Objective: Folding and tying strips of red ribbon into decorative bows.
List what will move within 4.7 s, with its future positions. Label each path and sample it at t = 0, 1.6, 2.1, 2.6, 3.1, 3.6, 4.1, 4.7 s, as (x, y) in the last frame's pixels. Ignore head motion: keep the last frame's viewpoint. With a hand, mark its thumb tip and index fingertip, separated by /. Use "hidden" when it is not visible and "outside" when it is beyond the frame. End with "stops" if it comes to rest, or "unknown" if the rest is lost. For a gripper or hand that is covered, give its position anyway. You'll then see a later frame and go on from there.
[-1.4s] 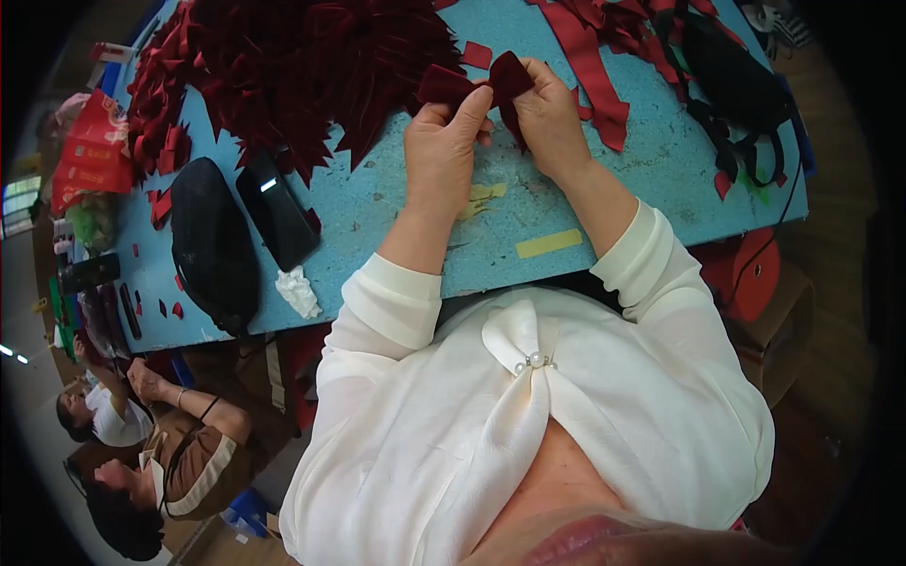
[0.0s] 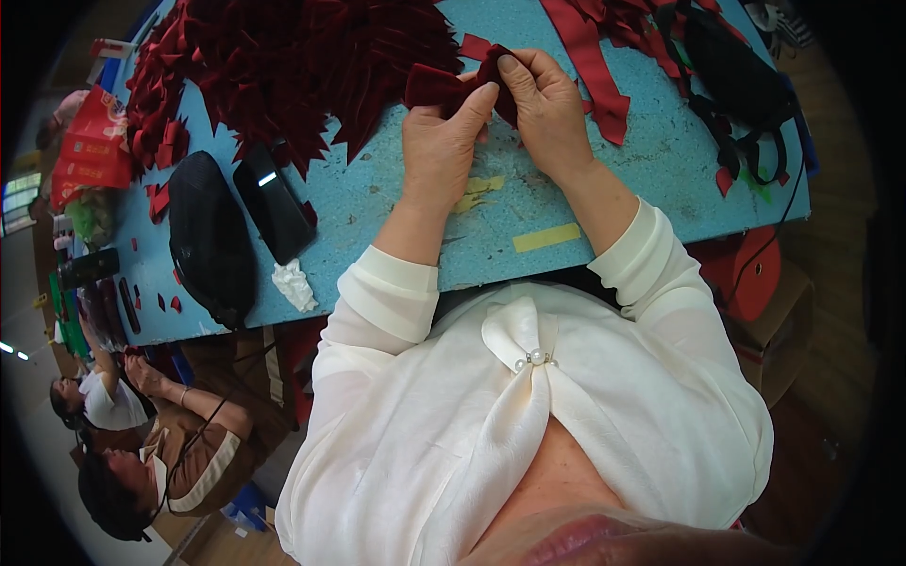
dark red velvet bow: (470, 85) (431, 104) (470, 127) (472, 113) (451, 150) (444, 137) (439, 129) (426, 132)
left hand: (496, 91)/(488, 76) (431, 104)/(435, 115) (495, 66)/(499, 76) (456, 67)/(468, 71) (476, 106)/(451, 110) (434, 75)/(419, 94) (430, 96)/(416, 110) (402, 105)/(393, 117)
right hand: (502, 62)/(492, 64) (424, 90)/(432, 70) (443, 75)/(447, 72) (458, 67)/(457, 64) (429, 91)/(421, 92) (423, 106)/(421, 91) (430, 84)/(425, 75) (425, 83)/(422, 76)

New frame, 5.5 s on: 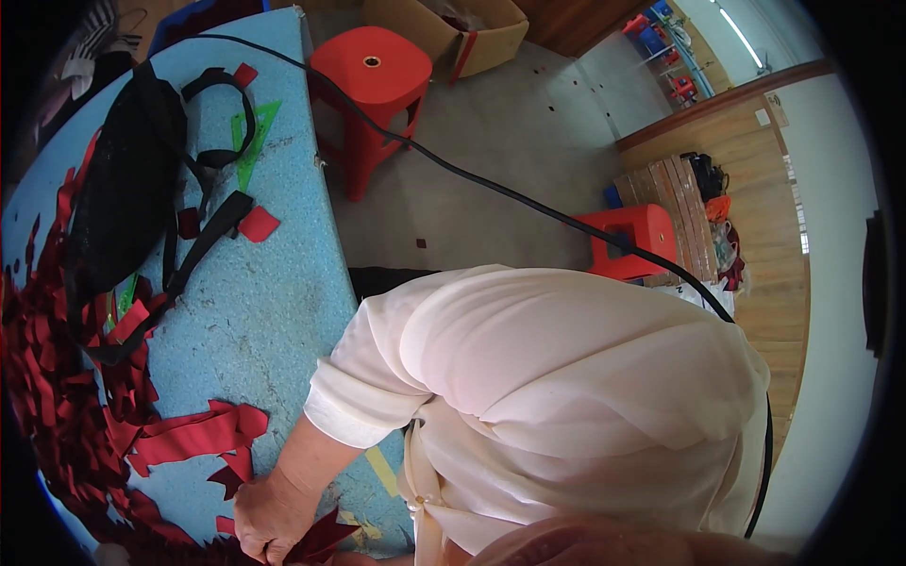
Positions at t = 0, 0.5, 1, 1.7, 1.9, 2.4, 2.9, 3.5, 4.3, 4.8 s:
dark red velvet bow: (311, 546) (316, 554) (285, 548) (276, 543) (281, 544) (268, 547) (270, 542) (278, 558) (290, 562) outside
left hand: outside outside (297, 547)/(283, 542) (279, 559)/(274, 552) (278, 563)/(266, 550) outside/(270, 554) (268, 561)/(278, 548) (285, 563)/(287, 556) (290, 564)/(294, 557) outside/(287, 560)
right hand: outside/(268, 561) outside/(270, 562) (282, 545)/(267, 540) (209, 522)/(189, 511) (274, 533)/(250, 534) (252, 537)/(241, 526) (259, 542)/(247, 531) (288, 554)/(274, 548) (282, 564)/(279, 557) outside

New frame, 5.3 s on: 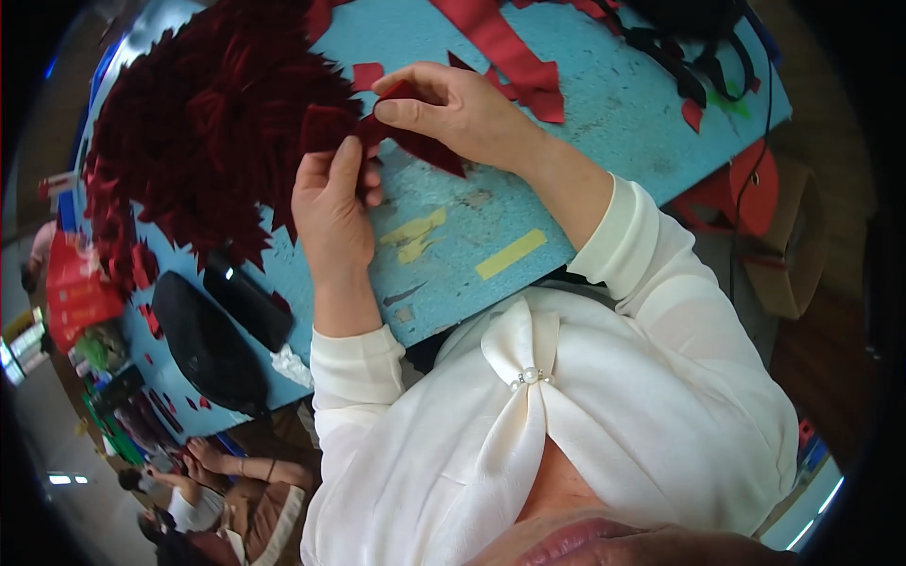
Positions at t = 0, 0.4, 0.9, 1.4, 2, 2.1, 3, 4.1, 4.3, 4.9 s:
dark red velvet bow: (368, 130) (386, 129) (382, 134) (384, 141) (375, 127) (376, 128) (394, 123) (401, 104) (400, 113) (396, 120)
left hand: (348, 140)/(351, 144) (344, 131)/(354, 126) (352, 131)/(358, 122) (407, 149)/(397, 136) (330, 138)/(345, 130) (328, 137)/(344, 130) (385, 147)/(385, 143) (311, 141)/(326, 125) (361, 142)/(365, 134) (370, 141)/(377, 144)
right hand: (385, 111)/(379, 96) (398, 103)/(391, 105) (406, 96)/(400, 97) (408, 100)/(397, 104) (423, 69)/(397, 77) (412, 84)/(394, 83) (398, 125)/(382, 91) (424, 73)/(390, 83) (421, 79)/(387, 98) (404, 135)/(388, 109)

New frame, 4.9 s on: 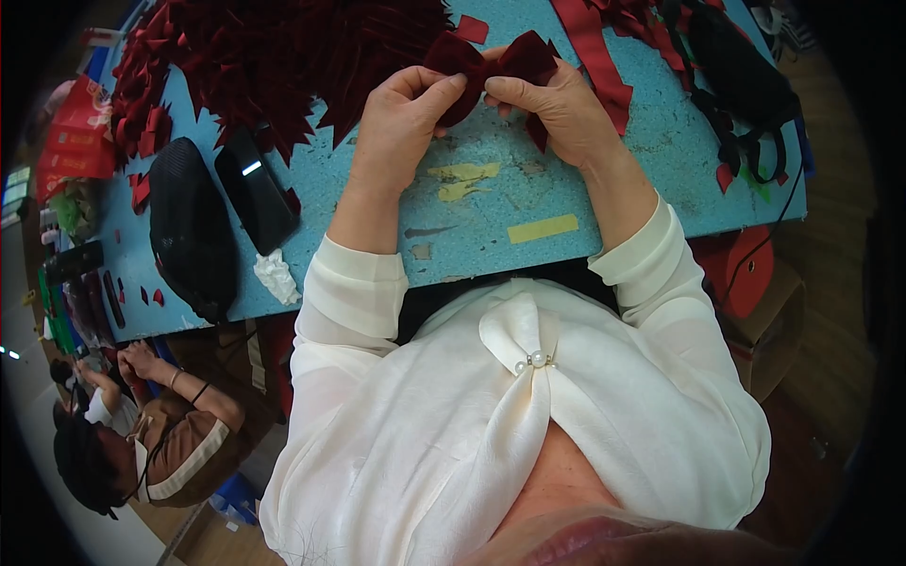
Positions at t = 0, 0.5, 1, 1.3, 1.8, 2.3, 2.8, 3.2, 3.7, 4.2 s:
dark red velvet bow: (490, 71) (493, 63) (502, 53) (497, 53) (493, 58) (490, 90) (466, 79) (465, 77) (440, 64) (426, 61)
left hand: (460, 78)/(460, 85) (402, 48)/(448, 66) (367, 42)/(444, 58) (373, 43)/(442, 55) (429, 58)/(427, 50) (481, 97)/(458, 72) (469, 89)/(459, 77) (469, 90)/(452, 80) (432, 65)/(427, 68) (401, 52)/(402, 63)
right hand: (495, 85)/(484, 60) (506, 74)/(487, 50) (547, 40)/(497, 35) (556, 32)/(494, 34) (568, 29)/(496, 36) (553, 39)/(476, 51) (537, 56)/(481, 48) (491, 89)/(481, 78) (507, 65)/(497, 63) (514, 65)/(507, 70)

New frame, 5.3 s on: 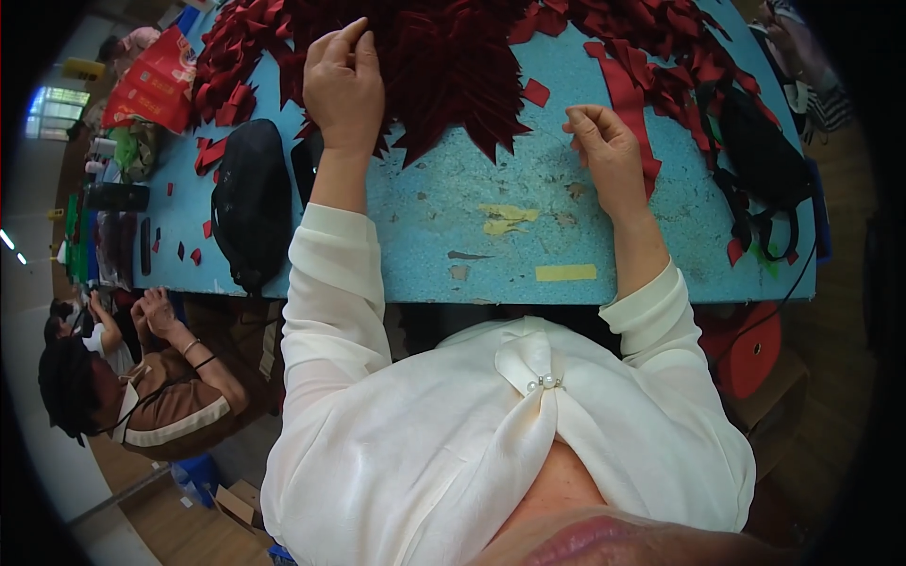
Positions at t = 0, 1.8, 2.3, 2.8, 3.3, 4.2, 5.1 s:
long red ribbon strip: (628, 108) (616, 131) (593, 133) (601, 136) (558, 149) (611, 135) (674, 172)
left hand: (372, 35)/(365, 23) (528, 123)/(533, 118) (517, 123)/(515, 134) (520, 107)/(536, 99) (515, 95)/(545, 92) (467, 82)/(486, 85) (543, 115)/(558, 119)
right hand: (570, 114)/(563, 113) (543, 108)/(533, 96) (531, 130)/(515, 112) (522, 138)/(530, 96) (587, 176)/(583, 151) (722, 188)/(709, 189) (795, 217)/(789, 212)

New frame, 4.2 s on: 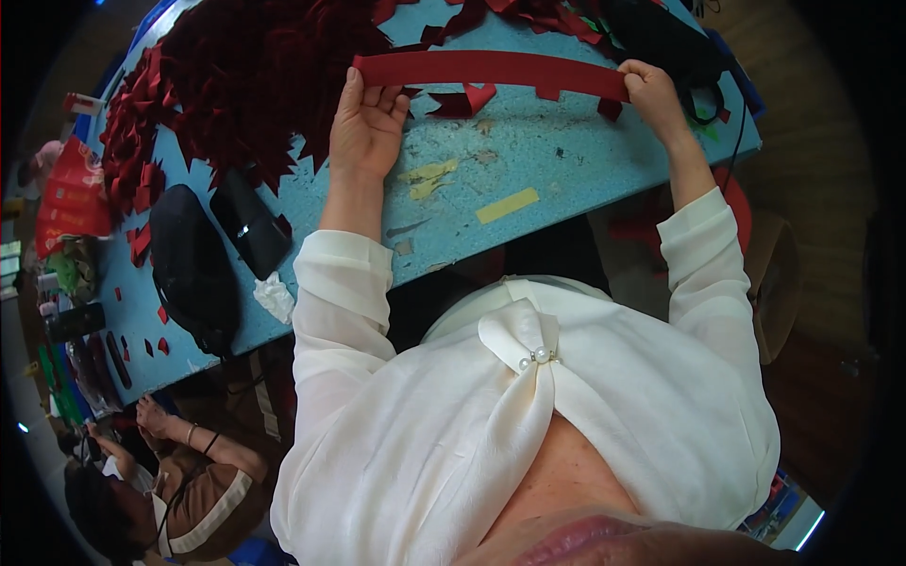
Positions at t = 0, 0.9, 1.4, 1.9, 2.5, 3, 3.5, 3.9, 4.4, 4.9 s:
long red ribbon strip: (503, 67) (578, 79) (643, 131) (610, 102) (521, 135) (526, 149) (464, 108) (485, 101) (494, 127) (444, 151)
left hand: (349, 71)/(367, 67) (430, 72)/(445, 70) (434, 72)/(462, 74) (535, 123)/(528, 88) (521, 154)/(507, 141) (479, 136)/(471, 122) (339, 150)/(353, 134) (326, 190)/(339, 178) (366, 258)/(402, 240) (337, 200)/(326, 196)
right hand: (630, 76)/(619, 82) (713, 79)/(706, 77) (751, 104)/(749, 115) (594, 69)/(589, 85) (542, 155)/(546, 144) (563, 92)/(551, 68) (543, 93)/(533, 75) (633, 45)/(621, 33) (593, 59)/(574, 32) (421, 182)/(405, 161)

